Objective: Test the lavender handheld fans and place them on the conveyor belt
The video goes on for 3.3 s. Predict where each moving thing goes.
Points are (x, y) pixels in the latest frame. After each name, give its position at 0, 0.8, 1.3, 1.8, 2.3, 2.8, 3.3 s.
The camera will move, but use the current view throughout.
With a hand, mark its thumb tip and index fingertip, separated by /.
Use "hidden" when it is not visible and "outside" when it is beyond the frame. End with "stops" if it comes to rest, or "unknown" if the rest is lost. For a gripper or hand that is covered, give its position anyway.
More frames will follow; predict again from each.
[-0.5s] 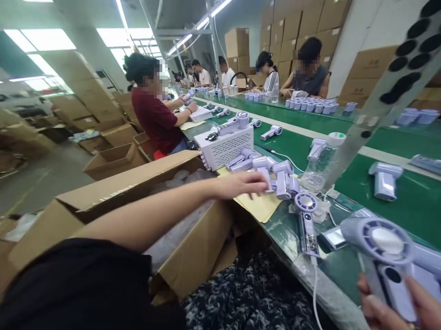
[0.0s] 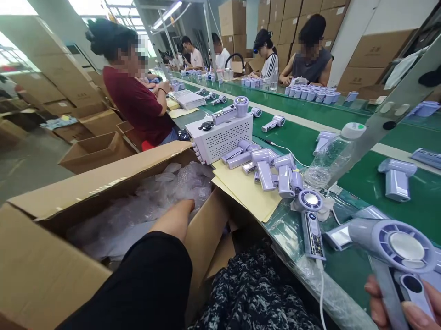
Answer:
lavender handheld fan: hidden outside outside outside outside (387, 256) (401, 271)
bubble wrap bag: hidden (341, 231) (329, 215) (331, 205) (343, 200) (337, 198) (337, 189)

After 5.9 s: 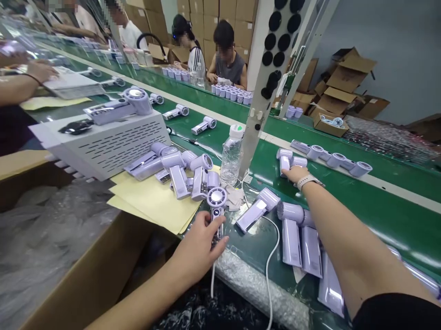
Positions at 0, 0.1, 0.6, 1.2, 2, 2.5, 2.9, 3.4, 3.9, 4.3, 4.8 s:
lavender handheld fan: (217, 211) (216, 211) (216, 225) (227, 229) (225, 207) (203, 209) (167, 220) (191, 224) (175, 229) (164, 246) (160, 271)
lavender handheld fan: hidden (300, 166) (268, 194) (258, 236) (256, 209) (230, 205) (184, 206) (210, 218) (190, 226) (175, 239) (164, 255)
lavender handheld fan: hidden (284, 162) (247, 202) hidden hidden (246, 214) (219, 195) (224, 193) (228, 190) (235, 217) (236, 196)
white charging cable: (267, 275) (267, 275) outside outside outside outside (269, 318) (264, 316) (274, 317) stops
clear plastic bottle: (232, 156) (232, 156) (232, 156) (232, 156) (232, 156) (232, 156) (232, 156) (232, 156) (232, 156) (232, 156) (215, 142)
left hand: (226, 235)/(226, 221) (217, 234)/(218, 222) (216, 241)/(226, 232) (235, 253)/(243, 241) (218, 204)/(245, 225) (180, 207)/(218, 215) (134, 222)/(179, 222) (167, 215)/(201, 229) (147, 222)/(184, 240) (133, 238)/(173, 251) (140, 274)/(167, 290)

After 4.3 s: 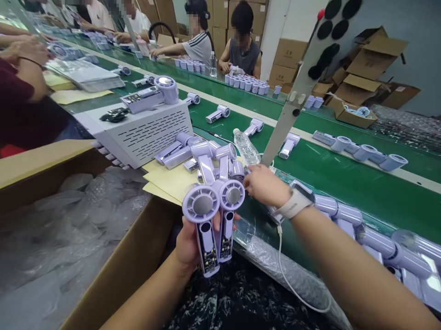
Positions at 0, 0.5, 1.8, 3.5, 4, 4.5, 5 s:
lavender handheld fan: (205, 225) (197, 245) (255, 257) (356, 220) (400, 247) (394, 237) (368, 230)
lavender handheld fan: (229, 215) (221, 235) (287, 266) (436, 270) outside outside (420, 262)
lavender handheld fan: (265, 202) (265, 182) stops
clear plastic bottle: (247, 148) (240, 128) (257, 132) stops
small white cloth: (242, 190) (242, 190) (297, 226) hidden (312, 204) stops
left hand: (186, 213)/(219, 228) (189, 247)/(212, 263) (242, 224)/(263, 272) (389, 250)/(378, 225) outside/(401, 259) outside/(395, 250) (396, 256)/(366, 241)
right hand: (246, 176)/(242, 178) (231, 131)/(235, 124) (298, 232)/(284, 191) (415, 298)/(387, 252) outside/(426, 272) outside/(408, 257) (419, 271)/(396, 258)

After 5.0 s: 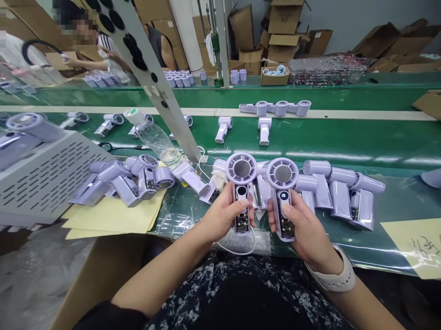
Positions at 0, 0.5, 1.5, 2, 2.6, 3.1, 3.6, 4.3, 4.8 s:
lavender handheld fan: (241, 188) (245, 193) (251, 194) (250, 195) (259, 203) (246, 184) (245, 187) (230, 181) (234, 184)
lavender handheld fan: (283, 193) (287, 198) (292, 197) (293, 196) (301, 203) (276, 218) (279, 216) (275, 217) (283, 216)
left hand: (252, 200)/(248, 196) (257, 206)/(253, 196) (253, 211)/(257, 198) (253, 206)/(254, 192) (275, 233)/(272, 196) (276, 190)/(259, 182) (256, 189)/(258, 189) (259, 188)/(247, 186) (263, 195)/(246, 187)
right hand: (280, 201)/(273, 197) (283, 207)/(276, 204) (295, 205)/(283, 202) (296, 200)/(286, 200) (314, 200)/(297, 198) (278, 217)/(272, 208) (284, 213)/(276, 209) (276, 217)/(269, 212) (284, 214)/(278, 207)

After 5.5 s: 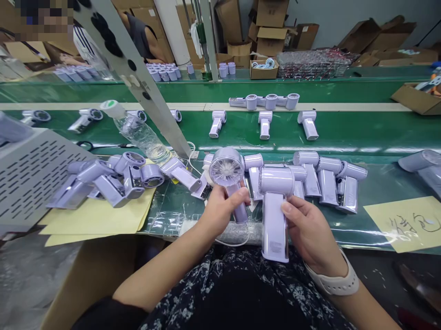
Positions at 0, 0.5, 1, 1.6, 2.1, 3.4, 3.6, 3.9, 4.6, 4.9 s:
lavender handheld fan: (231, 181) (158, 224) (155, 219) (186, 220) (174, 219) (22, 282) (31, 261) (44, 233) (35, 256) (13, 287)
lavender handheld fan: (276, 206) (196, 212) (181, 209) (210, 224) (202, 215) (95, 230) (96, 218) (98, 199) (89, 217) (74, 240)
clear plastic bottle: (136, 132) (136, 132) (136, 132) (136, 132) (136, 132) (99, 121) (144, 142) (215, 231) (150, 142) (126, 128)
small white cloth: hidden hidden (212, 173) (228, 188) (219, 167) hidden hidden (162, 168) (162, 168) (191, 168)
left hand: (246, 185)/(242, 184) (128, 218)/(181, 223) (131, 199)/(178, 213) (170, 193)/(207, 214) (160, 191)/(195, 214) outside/(64, 247) unknown
right hand: (278, 201)/(273, 197) (209, 207)/(226, 220) (208, 175)/(207, 178) (219, 196)/(216, 178) (211, 163)/(213, 174) (111, 145)/(121, 123) (108, 175)/(134, 132) (206, 197)/(205, 212) (121, 149)/(150, 135) (120, 146)/(131, 118)

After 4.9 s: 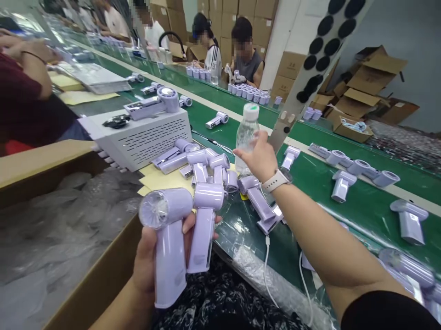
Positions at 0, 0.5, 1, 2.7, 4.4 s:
lavender handheld fan: (167, 238) (234, 232) hidden hidden hidden
lavender handheld fan: (205, 222) (263, 229) hidden hidden hidden
small white cloth: (299, 208) (291, 208) (304, 262) (248, 208) (248, 208)
lavender handheld fan: (342, 185) (342, 185) (342, 185) (342, 185) (415, 163)
left hand: (151, 224)/(187, 222) (225, 213)/(247, 234) unknown
right hand: (235, 150)/(253, 133) (309, 207)/(308, 213) (321, 258)/(307, 221) unknown

